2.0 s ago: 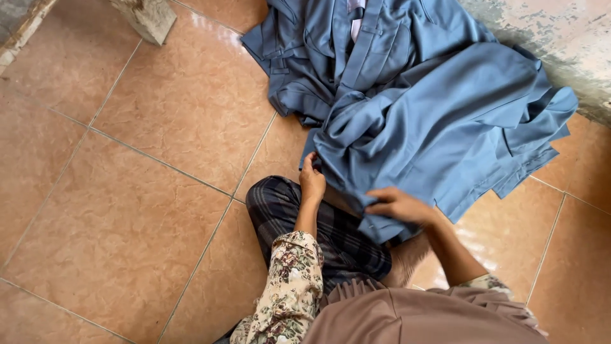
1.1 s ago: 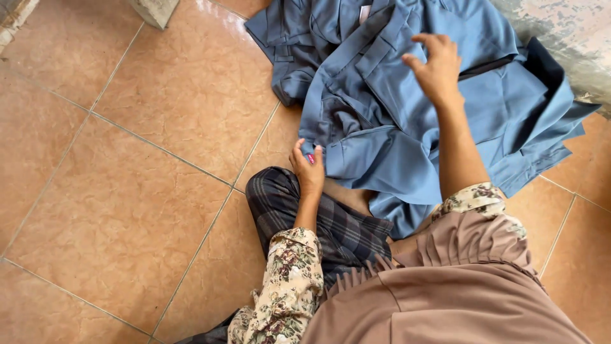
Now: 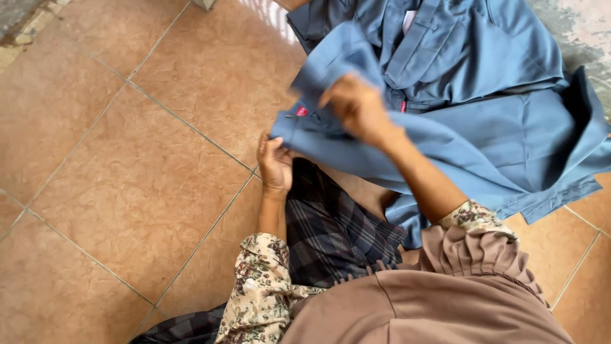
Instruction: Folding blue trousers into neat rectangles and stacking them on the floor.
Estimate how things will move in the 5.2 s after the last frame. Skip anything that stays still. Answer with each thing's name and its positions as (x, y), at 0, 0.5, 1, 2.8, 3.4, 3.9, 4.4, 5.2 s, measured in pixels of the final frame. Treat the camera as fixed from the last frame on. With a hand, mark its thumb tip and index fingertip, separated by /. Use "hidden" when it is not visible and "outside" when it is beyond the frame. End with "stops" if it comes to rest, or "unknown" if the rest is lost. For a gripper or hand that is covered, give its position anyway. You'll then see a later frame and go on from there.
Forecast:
blue trousers: (430, 148) (408, 154) (399, 159) (196, 193) (183, 199) (146, 260) (129, 269) (110, 274)
left hand: (279, 135)/(273, 132) (256, 160)/(245, 160) (264, 154)/(244, 144) (141, 272)/(177, 281) (128, 286)/(145, 284) (138, 336)/(123, 339) (157, 253)/(175, 243) (161, 279)/(176, 288)
right hand: (337, 100)/(323, 106) (301, 126)/(288, 87) (284, 185)/(276, 156) (184, 238)/(177, 235) (206, 229)/(202, 231) (213, 227)/(212, 229) (225, 208)/(223, 209) (249, 165)/(239, 170)

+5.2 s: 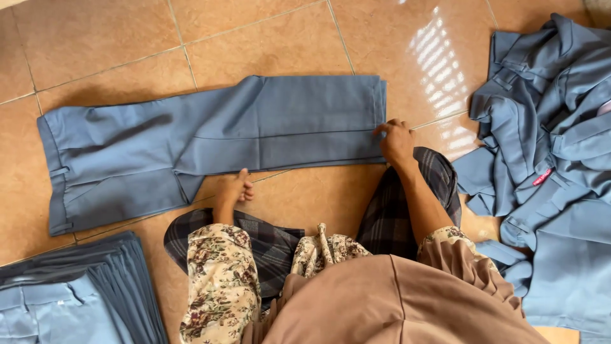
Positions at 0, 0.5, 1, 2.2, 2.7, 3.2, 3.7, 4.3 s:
blue trousers: (220, 136) (218, 140) (222, 138) (262, 140) (267, 144) (231, 156) (221, 160) (321, 135)
left hand: (246, 171)/(249, 187) (253, 170)/(255, 166) (253, 170)/(253, 167) (316, 186)/(324, 163) (347, 171)/(352, 158) (243, 169)/(232, 168) (234, 182)/(230, 169) (350, 170)/(343, 152)
right hand: (389, 138)/(377, 135) (374, 139)/(385, 125) (380, 141)/(391, 121) (449, 106)/(442, 86) (377, 101)/(373, 79) (289, 153)/(290, 133) (334, 158)/(345, 140) (395, 117)/(402, 90)

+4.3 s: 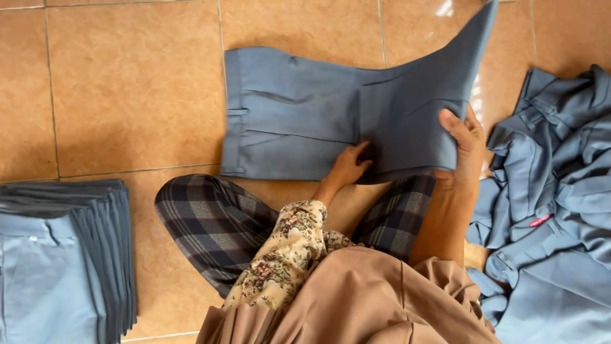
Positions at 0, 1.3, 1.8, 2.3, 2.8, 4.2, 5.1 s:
blue trousers: (353, 119) (319, 115) (279, 127) (300, 107) (310, 107) (320, 153) (11, 312)
left hand: (368, 162)/(365, 143) (272, 153)/(253, 150) (251, 167)/(247, 158) (322, 95)/(305, 70) (269, 146)/(260, 135) (287, 196)/(285, 187) outside
right hand: (443, 116)/(456, 92) (337, 171)/(353, 135) (345, 169)/(331, 143) (353, 152)/(352, 148) (357, 151)/(360, 148) (386, 96)/(386, 92) (58, 258)/(76, 227)

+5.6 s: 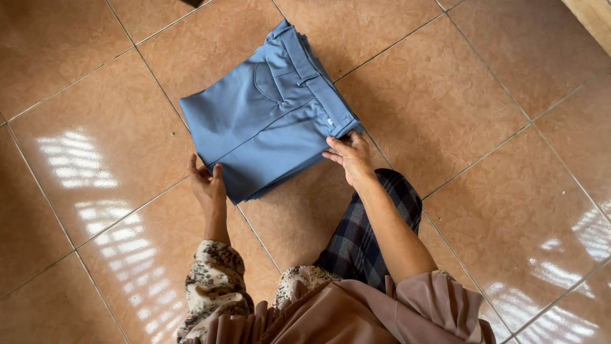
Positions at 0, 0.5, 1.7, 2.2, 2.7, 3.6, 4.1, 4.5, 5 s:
blue trousers: (267, 117) outside stops
left hand: (219, 165)/(194, 155) (298, 142)/(284, 122) (608, 337)/outside outside outside outside outside outside outside
right hand: (328, 137)/(339, 128) (349, 150)/(364, 121) outside outside outside outside outside outside outside

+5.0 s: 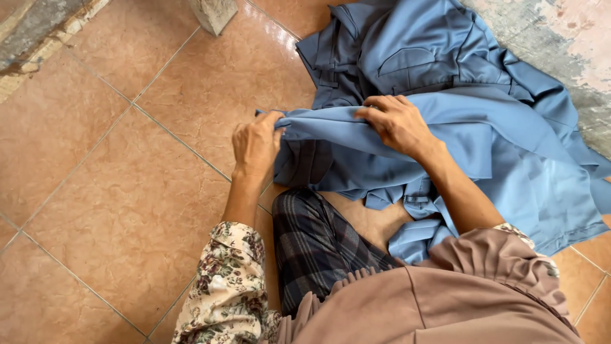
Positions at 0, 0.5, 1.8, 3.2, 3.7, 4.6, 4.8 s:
blue trousers: (430, 139) (416, 132) (366, 130) (140, 257) (75, 321) (106, 305) (92, 311)
left hand: (281, 130)/(281, 119) (257, 126)/(249, 120) (224, 139)/(219, 129) outside (103, 318)/(149, 311) outside outside
right hand: (368, 114)/(356, 113) (373, 164)/(375, 146) (380, 96)/(373, 95) (157, 291)/(149, 294) (139, 315)/(146, 313) (195, 261)/(189, 261) (184, 261)/(183, 268)

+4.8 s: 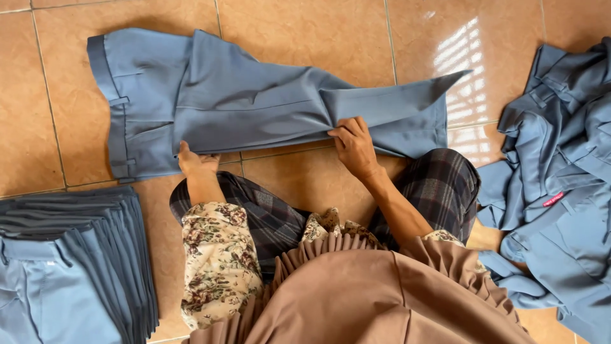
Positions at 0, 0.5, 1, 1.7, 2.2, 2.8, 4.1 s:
blue trousers: (263, 105) (267, 108) (242, 108) (241, 107) (234, 104) (228, 115) (261, 110)
left hand: (177, 141)/(195, 140) (253, 136)/(272, 142) (187, 126)/(206, 117) (187, 136)/(203, 132) (184, 137)/(197, 128) (169, 144)/(190, 135) (292, 161)/(293, 153)
right hand: (333, 133)/(329, 137) (335, 142)/(325, 142) (339, 147)/(332, 133) (368, 96)/(379, 87) (354, 55)/(359, 50) (372, 142)/(380, 129) (429, 122)/(443, 108)

